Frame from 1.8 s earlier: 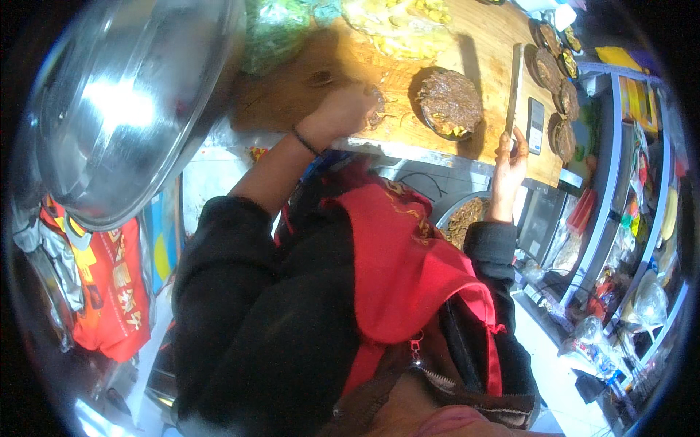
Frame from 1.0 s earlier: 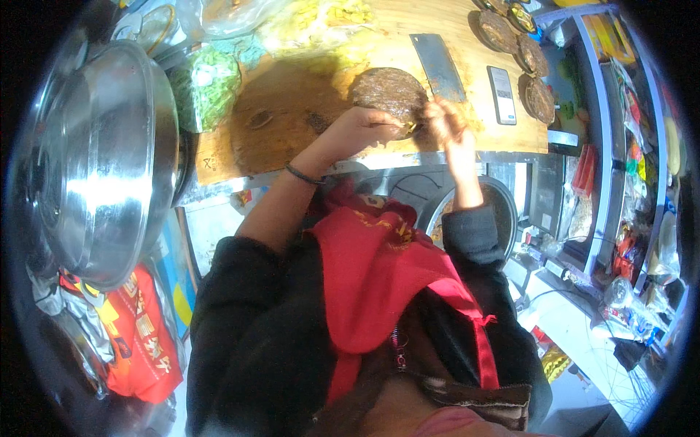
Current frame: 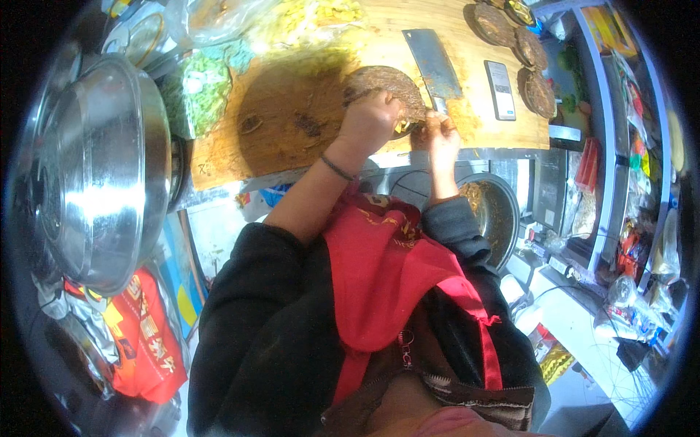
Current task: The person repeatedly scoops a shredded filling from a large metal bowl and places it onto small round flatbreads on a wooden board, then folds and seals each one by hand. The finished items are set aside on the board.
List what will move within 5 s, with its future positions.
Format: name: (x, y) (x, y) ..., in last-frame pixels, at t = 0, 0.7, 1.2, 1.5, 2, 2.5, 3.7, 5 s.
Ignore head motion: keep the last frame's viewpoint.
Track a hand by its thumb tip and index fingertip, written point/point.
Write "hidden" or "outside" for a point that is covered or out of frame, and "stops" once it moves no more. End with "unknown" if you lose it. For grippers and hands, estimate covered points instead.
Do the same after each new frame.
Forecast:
small coated meat slice: (415, 114) (378, 111) hidden hidden hidden hidden hidden hidden
small coated meat slice: (308, 126) (304, 124) (316, 121) (321, 119) (353, 125) (378, 123) (383, 104) hidden
left hand: (399, 115)/(395, 110) (287, 127)/(290, 113) (319, 130)/(310, 125) (316, 121)/(322, 114) (351, 131)/(352, 126) (370, 130)/(368, 124) (313, 118)/(310, 108) (311, 124)/(319, 121)
right hand: (424, 117)/(425, 115) (391, 123)/(388, 120) (313, 146)/(309, 121) (318, 145)/(323, 125) (358, 141)/(360, 128) (380, 131)/(382, 123) (389, 113)/(386, 108) (345, 120)/(340, 121)

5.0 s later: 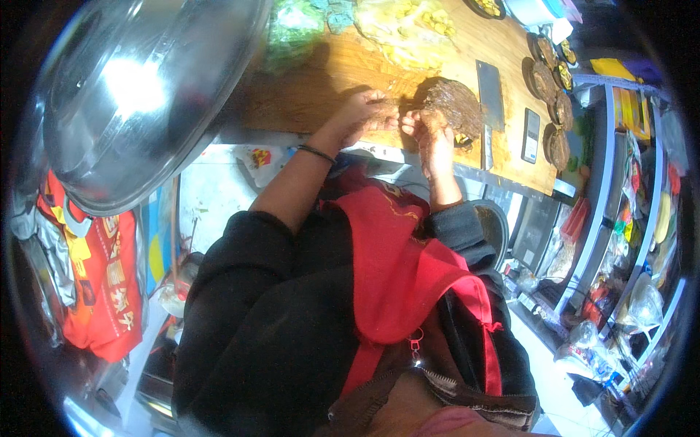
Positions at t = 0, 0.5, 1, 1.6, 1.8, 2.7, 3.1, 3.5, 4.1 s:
thin coated meat strip: (394, 106) (424, 126) (434, 136) (451, 135) (458, 127) hidden hidden hidden hidden
long coated meat slab: hidden hidden hidden hidden hidden hidden hidden (442, 247) (472, 272)
left hand: (392, 106)/(396, 106) (370, 92)/(373, 76) (428, 140)/(431, 130) (450, 138)/(449, 128) (448, 126)/(450, 119) (414, 108)/(419, 99) (350, 102)/(347, 87) (351, 100)/(334, 79) (369, 107)/(363, 89)
right hand: (425, 114)/(419, 113) (423, 122)/(421, 105) (434, 138)/(438, 129) (455, 142)/(457, 138) (460, 132)/(463, 132) (485, 201)/(486, 197) (427, 248)/(426, 243) (446, 242)/(447, 246) (476, 274)/(476, 270)

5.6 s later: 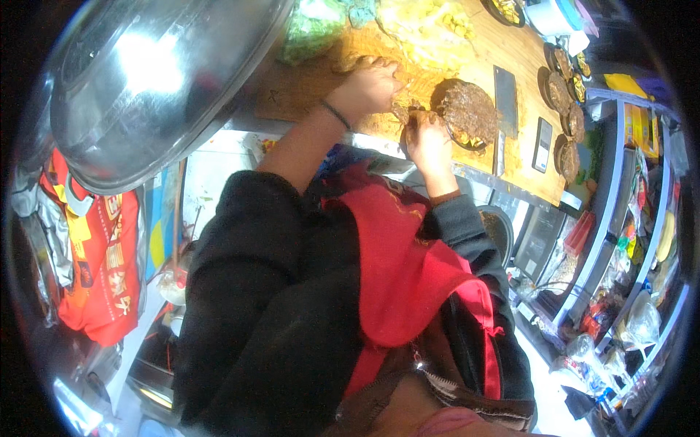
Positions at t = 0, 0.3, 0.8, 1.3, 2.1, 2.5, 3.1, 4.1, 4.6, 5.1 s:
steel cleaver: (505, 107) (505, 107) (505, 107) (505, 107) (505, 107) (505, 106) (539, 127) (427, 111) (405, 106) (394, 76)
long coated meat slab: (401, 111) (398, 107) (390, 102) (405, 112) (406, 98) (406, 98) (406, 98) (397, 95) (372, 92) (370, 91)
left hand: (388, 99)/(395, 84) (386, 94)/(388, 87) (383, 76)/(382, 59) (389, 107)/(390, 96) (415, 62)/(424, 56) (375, 86)/(382, 70) (385, 91)/(384, 79) (371, 95)/(374, 84) (366, 100)/(367, 93) (378, 84)/(378, 80)
right hand: (410, 128)/(416, 117) (416, 121)/(414, 123) (415, 126)/(422, 122) (423, 117)/(422, 121) (424, 142)/(428, 135) (496, 168)/(509, 159) (509, 167)/(517, 160) (436, 160)/(442, 157) (427, 154)/(435, 151) (416, 117)/(420, 114)

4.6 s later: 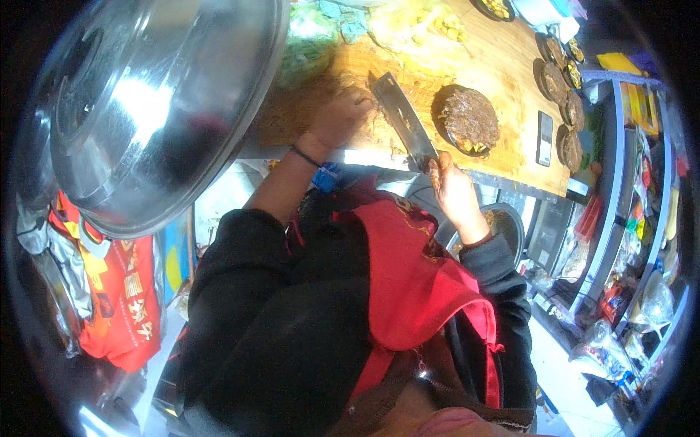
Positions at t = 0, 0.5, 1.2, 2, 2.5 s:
steel cleaver: (405, 120) (390, 91) (506, 106) (512, 102) (512, 102)
long coated meat slab: (370, 107) (368, 106) (384, 104) stops
wide coated meat slice: hidden hidden (432, 128) (486, 143) (474, 148)
left hand: (365, 116)/(366, 108) (375, 100)/(375, 95) (450, 121)/(452, 109) (486, 148)/(493, 129) (463, 141)/(463, 133)
right hand: (432, 166)/(439, 162) (417, 130)/(421, 126) (500, 143)/(509, 132) (498, 154)/(496, 148) (491, 159)/(492, 151)

